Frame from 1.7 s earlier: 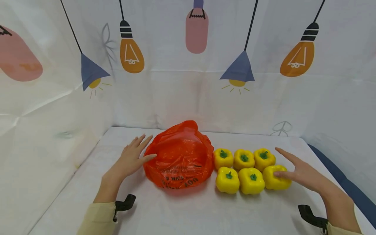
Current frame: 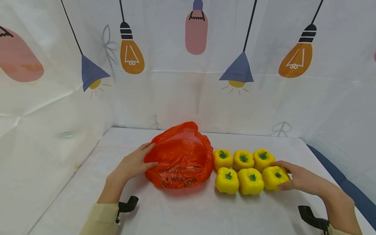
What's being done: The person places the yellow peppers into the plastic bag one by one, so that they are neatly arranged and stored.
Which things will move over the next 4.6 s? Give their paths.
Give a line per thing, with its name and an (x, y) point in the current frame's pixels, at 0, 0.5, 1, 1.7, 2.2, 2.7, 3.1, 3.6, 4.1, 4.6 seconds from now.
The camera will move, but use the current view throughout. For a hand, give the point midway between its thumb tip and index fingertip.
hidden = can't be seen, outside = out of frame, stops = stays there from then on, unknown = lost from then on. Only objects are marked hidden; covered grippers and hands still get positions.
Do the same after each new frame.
yellow bell pepper: (275, 178) (276, 176) (276, 168) (269, 160) (261, 156) (246, 156) (238, 155) (229, 152) (217, 148) (211, 143)
right hand: (278, 179) (278, 175) (279, 167) (273, 158) (263, 152) (248, 154) (239, 153) (230, 149) (219, 147) (212, 142)

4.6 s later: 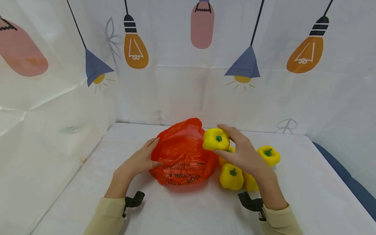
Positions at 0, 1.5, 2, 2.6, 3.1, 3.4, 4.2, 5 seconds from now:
yellow bell pepper: (216, 140) (179, 147) (175, 147) (170, 148) (170, 146) stops
right hand: (217, 139) (181, 145) (178, 145) (174, 144) (173, 142) (173, 139) stops

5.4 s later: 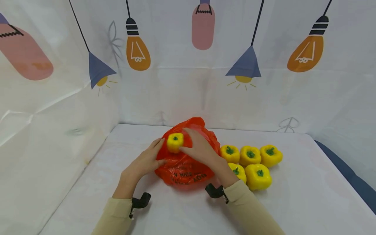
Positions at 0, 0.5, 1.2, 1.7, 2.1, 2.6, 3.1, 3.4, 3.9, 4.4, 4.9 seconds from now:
right hand: (181, 139) (188, 141) (206, 138) (225, 133) (230, 138) (230, 146) (226, 152) (226, 153) stops

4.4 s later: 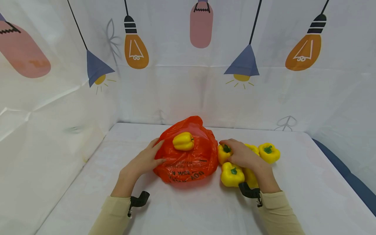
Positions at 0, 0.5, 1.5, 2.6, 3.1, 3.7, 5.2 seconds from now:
yellow bell pepper: (224, 153) (224, 153) (226, 149) (227, 140) (226, 138) (223, 135) (196, 145)
right hand: (223, 153) (223, 153) (225, 149) (226, 140) (225, 139) (222, 136) (195, 146)

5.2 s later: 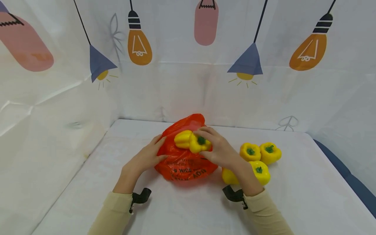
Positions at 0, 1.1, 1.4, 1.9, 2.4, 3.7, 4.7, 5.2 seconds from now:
yellow bell pepper: (200, 143) (196, 140) (201, 138) (206, 137) (208, 137) (211, 139) (207, 133) (207, 133)
yellow bell pepper: (229, 176) (229, 176) (229, 176) (229, 176) (230, 169) (224, 186) (188, 182) (188, 182)
red plastic bag: (187, 149) (187, 150) (188, 149) (189, 149) (191, 148) hidden (196, 147) (197, 146)
right hand: (197, 144) (195, 140) (200, 138) (205, 137) (207, 136) (211, 137) (207, 131) (207, 132)

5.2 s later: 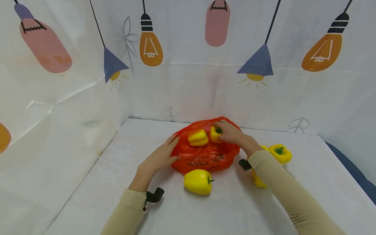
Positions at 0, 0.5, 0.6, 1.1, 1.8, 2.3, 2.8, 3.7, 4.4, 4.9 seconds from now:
yellow bell pepper: (198, 138) (198, 138) (198, 138) (198, 138) (198, 137) (196, 138) (196, 136) (189, 137) (186, 137) (185, 137)
right hand: (216, 132) (215, 132) (214, 132) (209, 133) (202, 136) (198, 138) (199, 135) (188, 135) (184, 135) (183, 135)

